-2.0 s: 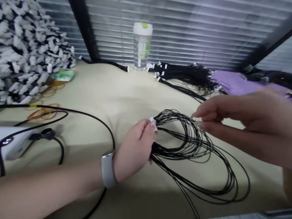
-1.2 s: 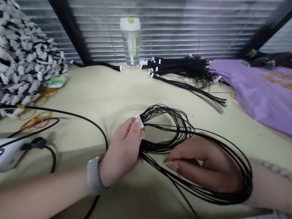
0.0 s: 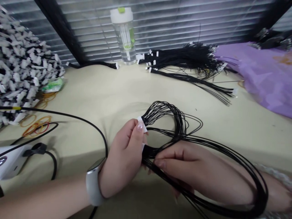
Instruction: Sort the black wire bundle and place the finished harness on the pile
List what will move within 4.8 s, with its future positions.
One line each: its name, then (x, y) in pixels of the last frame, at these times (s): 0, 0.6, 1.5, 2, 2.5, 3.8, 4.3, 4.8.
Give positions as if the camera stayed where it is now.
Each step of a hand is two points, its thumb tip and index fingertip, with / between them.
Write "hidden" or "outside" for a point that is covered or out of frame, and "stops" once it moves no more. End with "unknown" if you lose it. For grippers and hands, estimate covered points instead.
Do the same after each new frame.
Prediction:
black wire harness with white connectors: (177, 140) (179, 141) (185, 144) (185, 144) (186, 147) (178, 172) (177, 176) (180, 178)
left hand: (142, 123)/(141, 140) (143, 123)/(141, 141) (138, 122)/(137, 140) (139, 120)/(138, 139) (139, 121)/(139, 140) (156, 136)/(152, 156) (156, 134)/(154, 155) (162, 137)/(156, 155)
right hand: (156, 169)/(172, 188) (156, 166)/(173, 186) (209, 124)/(213, 131) unknown

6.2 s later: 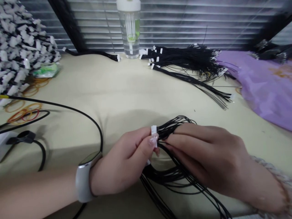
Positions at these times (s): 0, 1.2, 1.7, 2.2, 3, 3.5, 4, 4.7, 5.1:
black wire harness with white connectors: (176, 167) (176, 172) (176, 172) (178, 174) (174, 139) (176, 138) (178, 150) (182, 158) (179, 167)
left hand: (159, 136)/(153, 154) (161, 140)/(155, 161) (162, 141)/(155, 164) (165, 145)/(156, 163) (137, 111)/(137, 130) (137, 113)/(138, 133) (146, 121)/(144, 142) (148, 126)/(146, 147) (158, 140)/(150, 159)
right hand: (174, 147)/(168, 147) (182, 156)/(181, 161) (180, 154)/(183, 161) (181, 156)/(182, 164) (174, 189)/(185, 193) (202, 133)/(204, 140) unknown

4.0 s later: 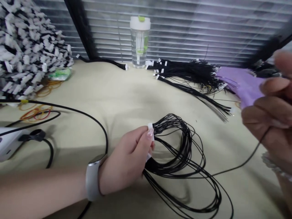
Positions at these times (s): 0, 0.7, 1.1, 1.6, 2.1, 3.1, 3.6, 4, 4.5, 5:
black wire harness with white connectors: (180, 158) (184, 165) (182, 174) (181, 175) (180, 179) hidden (122, 52) (96, 47) (110, 60) (98, 64)
black wire bundle with loose ends: (193, 91) (193, 91) (193, 91) (193, 91) (193, 91) (193, 91) (193, 91) (193, 91) (193, 91) (195, 85)
left hand: (151, 129)/(148, 148) (154, 134)/(150, 153) (162, 147)/(154, 165) (164, 148)/(156, 166) (165, 152)/(156, 168) (102, 207)/(90, 201) (21, 37)/(23, 48) unknown

